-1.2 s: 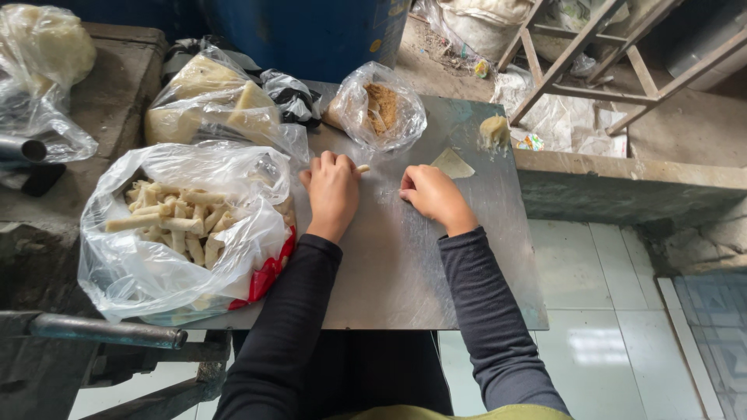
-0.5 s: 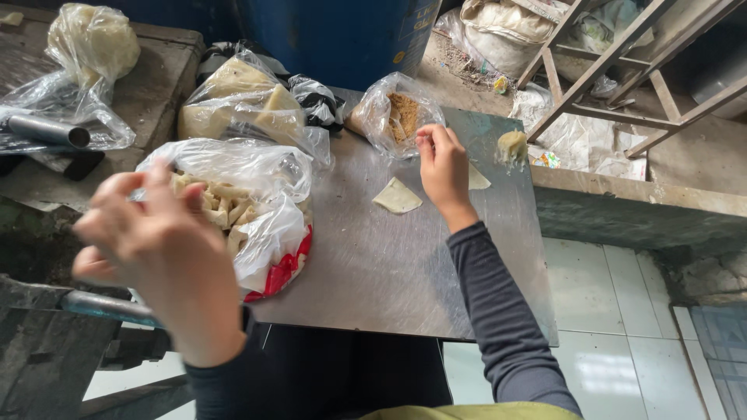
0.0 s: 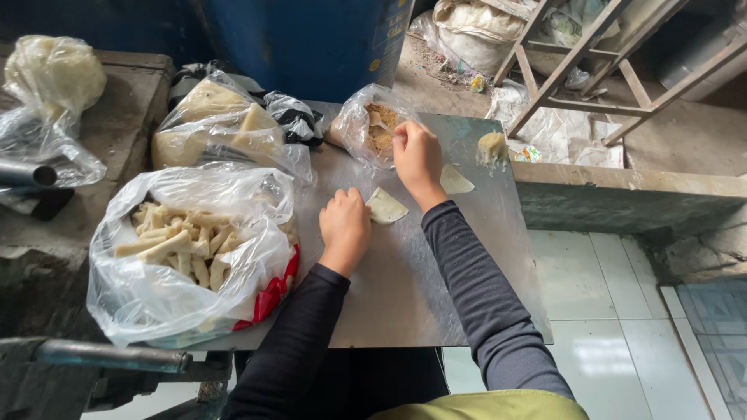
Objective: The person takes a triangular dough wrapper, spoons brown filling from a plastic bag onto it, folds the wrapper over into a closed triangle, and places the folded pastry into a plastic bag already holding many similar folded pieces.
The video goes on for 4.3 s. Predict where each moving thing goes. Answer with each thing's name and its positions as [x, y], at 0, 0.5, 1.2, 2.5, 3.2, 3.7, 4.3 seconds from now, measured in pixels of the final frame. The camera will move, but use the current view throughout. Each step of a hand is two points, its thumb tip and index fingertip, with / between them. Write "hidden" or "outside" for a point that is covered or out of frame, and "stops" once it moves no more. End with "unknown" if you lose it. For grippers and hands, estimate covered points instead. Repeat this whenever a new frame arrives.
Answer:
small metal spoon: hidden [388, 117] [419, 136] [389, 213] [378, 132] stops
left hand: [368, 207]/[356, 203] [372, 214]/[364, 197] [358, 206]/[352, 194] [352, 202]/[358, 194] [369, 210]/[366, 198] [371, 208]/[368, 204] [374, 212]/[370, 209]
right hand: [393, 136]/[396, 131] [393, 103]/[393, 102] [447, 132]/[438, 132] [428, 229]/[417, 224] [402, 191]/[406, 179] [404, 215]/[412, 209] [402, 210]/[408, 208]

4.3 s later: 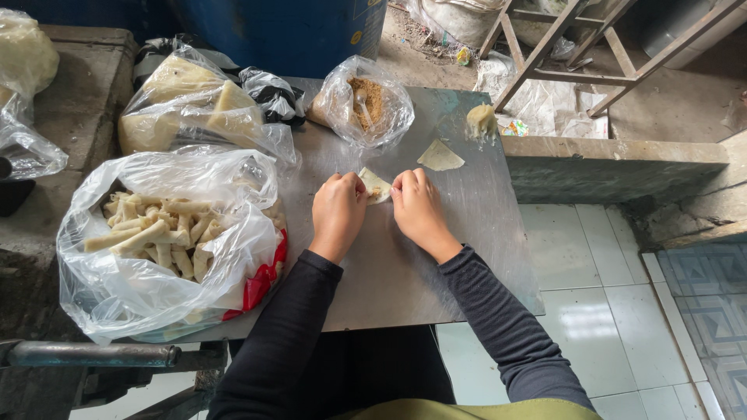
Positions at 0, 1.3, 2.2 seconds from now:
right hand: [391, 190]/[397, 187] [371, 187]/[376, 180] [372, 189]/[378, 181]

